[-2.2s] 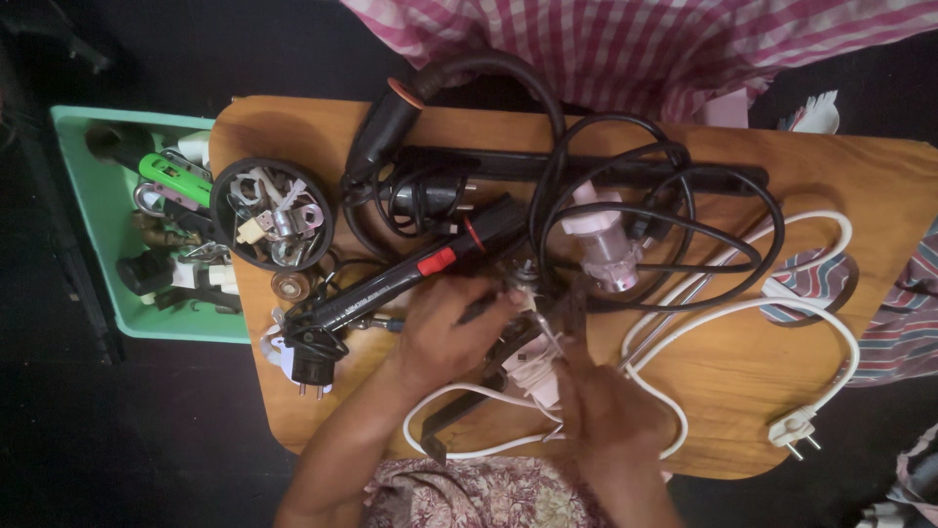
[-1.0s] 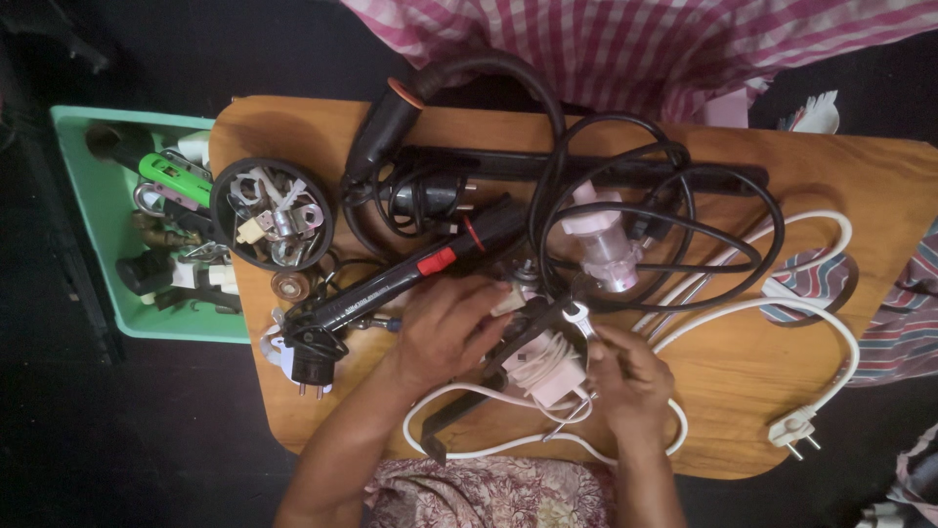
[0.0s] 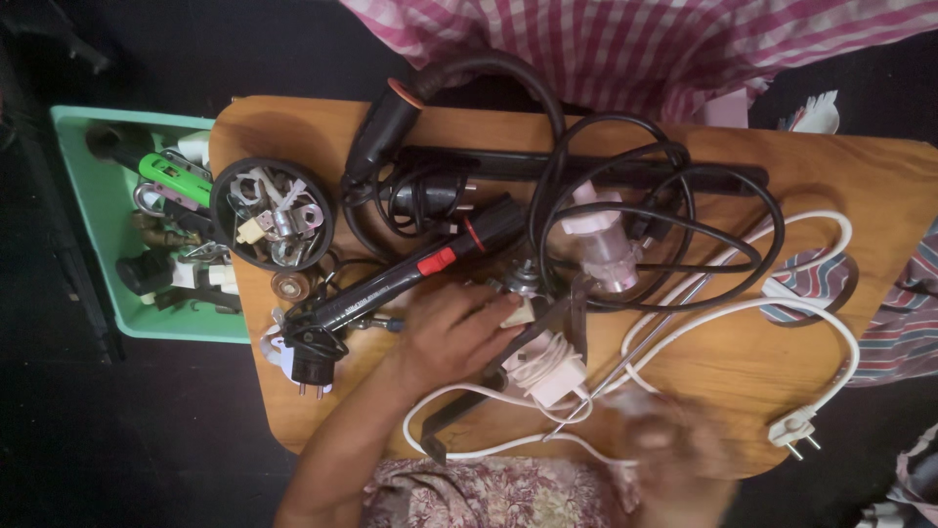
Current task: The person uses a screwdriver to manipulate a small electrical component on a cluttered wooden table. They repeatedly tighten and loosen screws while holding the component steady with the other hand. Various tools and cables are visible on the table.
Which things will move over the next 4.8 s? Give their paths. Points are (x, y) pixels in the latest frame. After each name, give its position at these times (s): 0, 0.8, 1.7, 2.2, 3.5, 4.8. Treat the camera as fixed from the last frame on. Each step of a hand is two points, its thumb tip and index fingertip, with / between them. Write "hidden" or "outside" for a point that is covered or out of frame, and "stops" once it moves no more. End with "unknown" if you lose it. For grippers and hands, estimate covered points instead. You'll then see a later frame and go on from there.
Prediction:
small silver open-ended wrench: (630, 406) (554, 328) (590, 347) (667, 294) (557, 340) (546, 351)
black electrical component with cream end: (501, 317) (490, 302) (479, 328) (465, 313) (491, 330) (491, 323)
left hand: (519, 328)/(514, 300) (501, 308)/(491, 288) (488, 336)/(498, 310) (466, 335)/(480, 299) (505, 338)/(520, 308) (509, 331)/(511, 308)
right hand: (629, 430)/(628, 403) (562, 351)/(569, 332) (588, 356)/(600, 338) (688, 330)/(676, 327) (563, 344)/(563, 346) (554, 362)/(556, 348)

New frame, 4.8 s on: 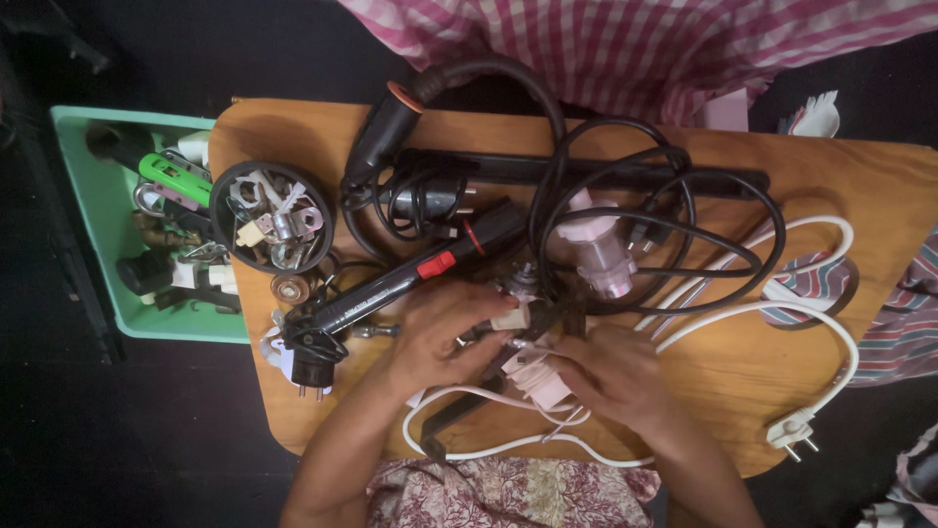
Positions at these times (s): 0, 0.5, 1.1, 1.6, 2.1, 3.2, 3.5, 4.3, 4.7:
small silver open-ended wrench: (545, 351) (565, 326) (598, 372) (614, 340) (632, 339) (597, 376) (534, 385) hidden hidden
left hand: (508, 331)/(511, 307) (505, 332)/(499, 309) (503, 318)/(511, 293) (517, 332)/(506, 291) (511, 329)/(504, 296) (513, 332)/(484, 312) (499, 336)/(502, 306) (511, 321)/(505, 299) (510, 316)/(502, 294)
right hand: (554, 362)/(556, 348) (565, 334)/(563, 326) (606, 368)/(611, 360) (613, 343)/(625, 339) (626, 341)/(634, 335) (603, 388)/(612, 370) (538, 408)/(548, 387) (600, 444)/(609, 418) (633, 455)/(642, 430)

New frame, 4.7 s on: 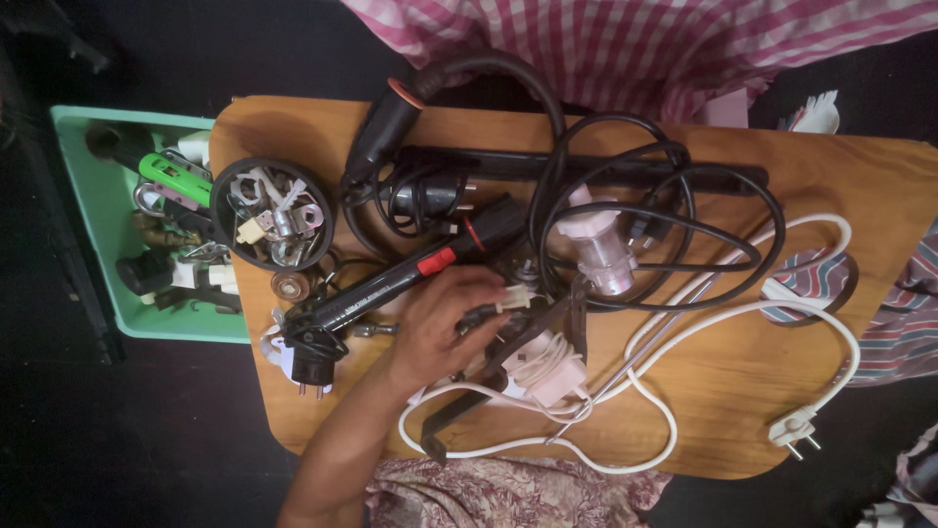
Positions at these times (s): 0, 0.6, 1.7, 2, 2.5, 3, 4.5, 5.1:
small silver open-ended wrench: hidden (680, 452) (591, 405) (577, 393) (646, 383) (538, 342) (560, 331) (581, 381)
black electrical component with cream end: (497, 307) (498, 311) (506, 302) (505, 300) (503, 315) (491, 318) (497, 314) (511, 370)
left hand: (509, 315)/(501, 293) (506, 326)/(495, 301) (508, 325)/(496, 294) (509, 325)/(496, 291) (497, 337)/(491, 298) (497, 345)/(481, 308) (506, 333)/(493, 308) (507, 399)/(504, 347)
right hand: (633, 455)/(642, 431) (677, 461)/(688, 439) (605, 427)/(606, 401) (587, 413)/(590, 387) (663, 415)/(662, 383) (548, 359)/(548, 336) (572, 350)/(581, 324) (547, 402)/(555, 355)

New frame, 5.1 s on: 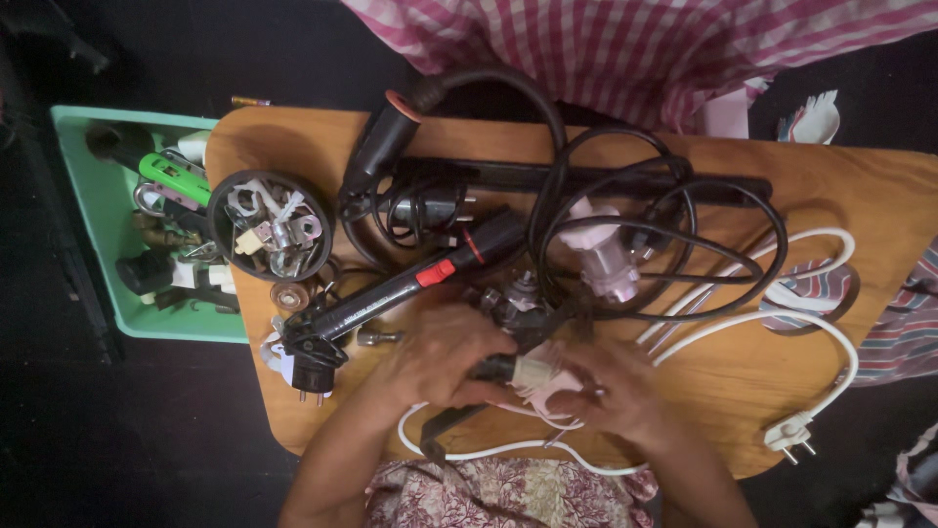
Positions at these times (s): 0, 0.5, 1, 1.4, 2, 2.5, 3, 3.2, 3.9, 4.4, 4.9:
small silver open-ended wrench: (583, 380) (584, 387) (612, 387) (636, 388) (573, 405) (522, 418) (517, 398) (524, 384) (604, 346) (600, 369) (684, 379)
black electrical component with cream end: (513, 370) (539, 375) (533, 392) (509, 347) (513, 343) (503, 346) (492, 333) (505, 341) (497, 308) (495, 308) (494, 317)
left hand: (509, 399)/(506, 347) (529, 377)/(538, 348) (541, 390)/(521, 358) (516, 369)/(501, 321) (514, 356)/(507, 324) (517, 351)/(516, 335) (510, 368)/(525, 353) (515, 358)/(526, 347) (511, 342)/(482, 303) (511, 332)/(476, 297) (498, 338)/(500, 292)
right hand: (549, 401)/(557, 354) (539, 391)/(548, 361) (530, 418)/(552, 377) (601, 370)/(611, 335) (560, 422)/(559, 380) (478, 472)/(481, 459) (534, 456)/(541, 425) (547, 407)/(550, 368) (597, 344)/(612, 318) (601, 394)/(597, 343) (652, 376)/(649, 351)

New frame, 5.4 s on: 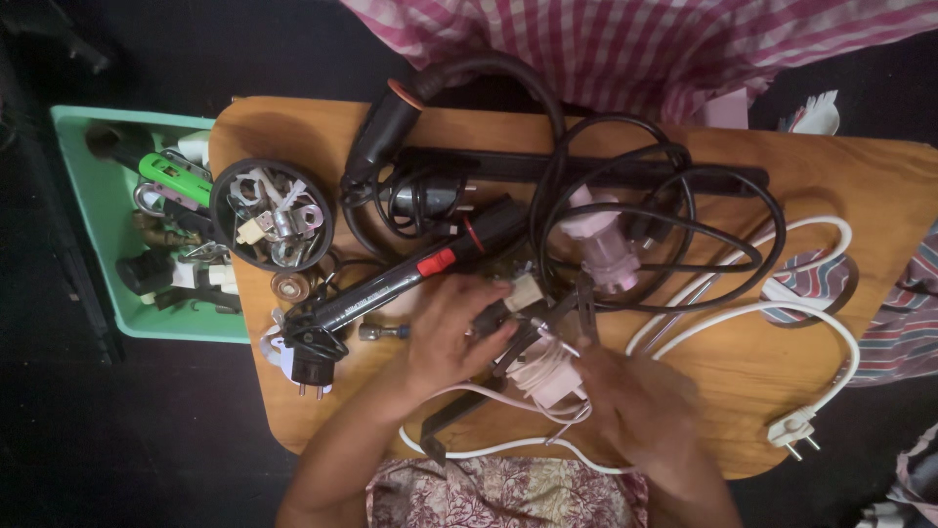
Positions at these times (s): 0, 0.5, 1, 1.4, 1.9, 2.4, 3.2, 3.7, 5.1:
small silver open-ended wrench: (566, 348) (567, 342) (545, 339) (532, 334) (559, 349) (541, 333) (570, 363) (559, 349) (523, 357)
black electrical component with cream end: (506, 305) (529, 313) (510, 315) (491, 304) (520, 305) (502, 308) (476, 299) (516, 318) (482, 332)
left hand: (519, 323)/(504, 293) (528, 338)/(539, 319) (514, 343)/(516, 326) (509, 323)/(485, 295) (524, 319)/(515, 302) (520, 332)/(498, 309) (481, 322)/(467, 280) (521, 331)/(518, 312) (498, 341)/(475, 320)
right hand: (586, 376)/(589, 354) (564, 392)/(582, 345) (558, 384)/(569, 352) (541, 367)/(554, 340) (582, 406)/(579, 355) (572, 392)/(561, 341) (576, 389)/(594, 369) (574, 387)/(581, 355) (538, 390)/(540, 360)

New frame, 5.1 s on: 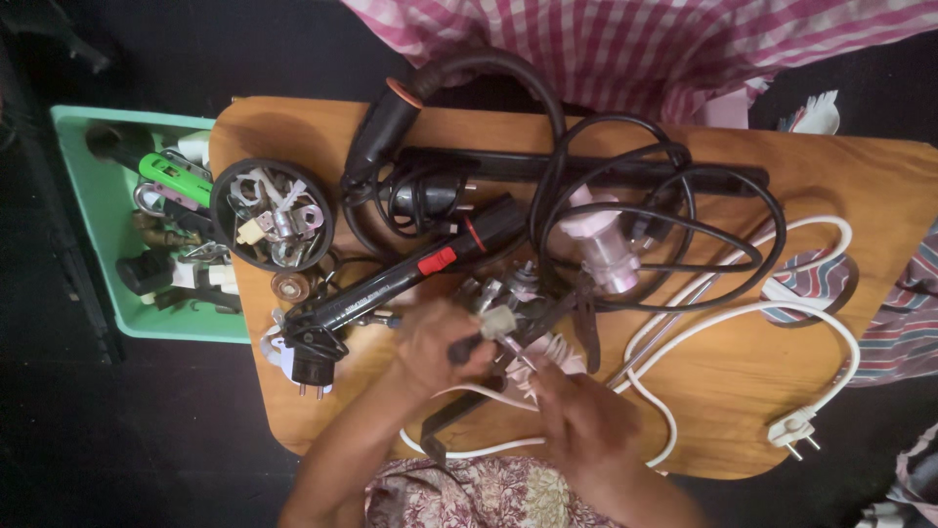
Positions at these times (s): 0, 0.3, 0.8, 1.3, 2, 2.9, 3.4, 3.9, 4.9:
small silver open-ended wrench: (523, 358) (556, 370) (636, 414) (818, 507) (566, 334) (659, 381) (631, 337) (584, 315) (622, 314)
black electrical component with cream end: (482, 333) (477, 319) (489, 309) (488, 308) (494, 308) (500, 304) (497, 305) (496, 306) (503, 310)
left hand: (498, 342)/(475, 321) (479, 322)/(469, 299) (497, 320)/(484, 288) (501, 317)/(486, 284) (510, 326)/(484, 288) (515, 320)/(492, 288) (511, 318)/(495, 281) (507, 320)/(493, 286) (512, 327)/(494, 296)
right hand: (538, 391)/(540, 361) (567, 392)/(576, 366) (645, 431)/(657, 413) (640, 401)/(652, 381) (573, 340)/(577, 323) (664, 393)/(666, 375) (634, 350)/(641, 332) (590, 323)/(593, 309) (628, 329)/(629, 308)

